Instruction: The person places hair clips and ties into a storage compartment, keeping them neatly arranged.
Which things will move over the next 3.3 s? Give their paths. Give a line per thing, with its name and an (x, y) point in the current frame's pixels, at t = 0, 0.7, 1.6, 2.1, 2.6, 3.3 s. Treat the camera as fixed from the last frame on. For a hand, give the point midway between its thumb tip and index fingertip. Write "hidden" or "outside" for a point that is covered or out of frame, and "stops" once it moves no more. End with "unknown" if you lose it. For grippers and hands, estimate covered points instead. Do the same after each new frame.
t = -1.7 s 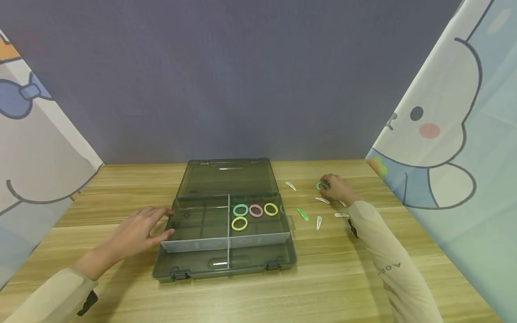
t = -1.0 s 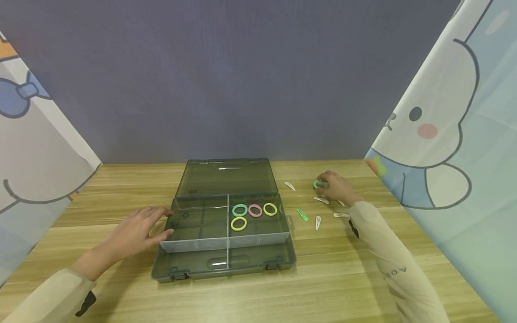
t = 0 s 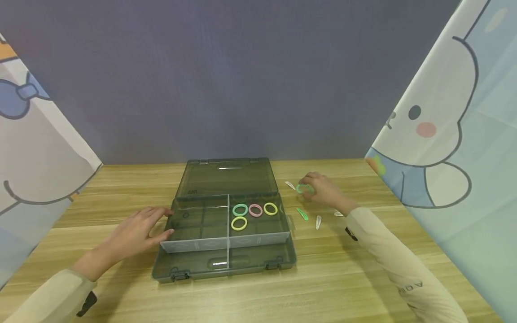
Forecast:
green hair tie: (304, 188) (287, 193) (264, 211) (258, 220) (256, 222) hidden
right hand: (302, 191) (284, 197) (260, 216) (253, 224) (251, 227) unknown

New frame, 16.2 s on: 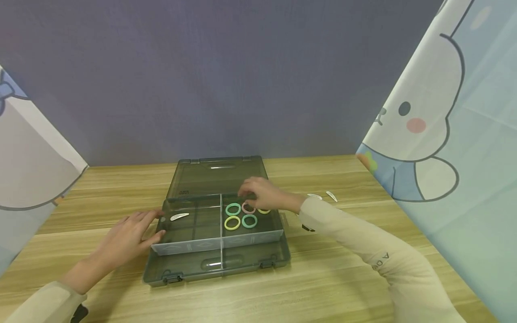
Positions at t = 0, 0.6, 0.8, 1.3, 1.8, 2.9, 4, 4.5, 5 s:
green hair clip: hidden (297, 212) (297, 212) (297, 212) (295, 211) (293, 209) (278, 190) (261, 193) (244, 197)
right hand: (240, 202) (271, 199) (280, 201) (294, 210) (294, 214) (295, 214) (279, 193) (260, 197) (241, 202)

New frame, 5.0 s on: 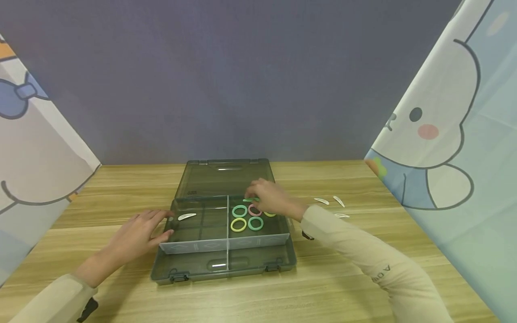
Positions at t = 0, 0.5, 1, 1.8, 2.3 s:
green hair clip: (250, 199) (233, 201) (216, 205) (206, 208) (205, 210)
right hand: (248, 204) (229, 206) (212, 210) (204, 213) (203, 216)

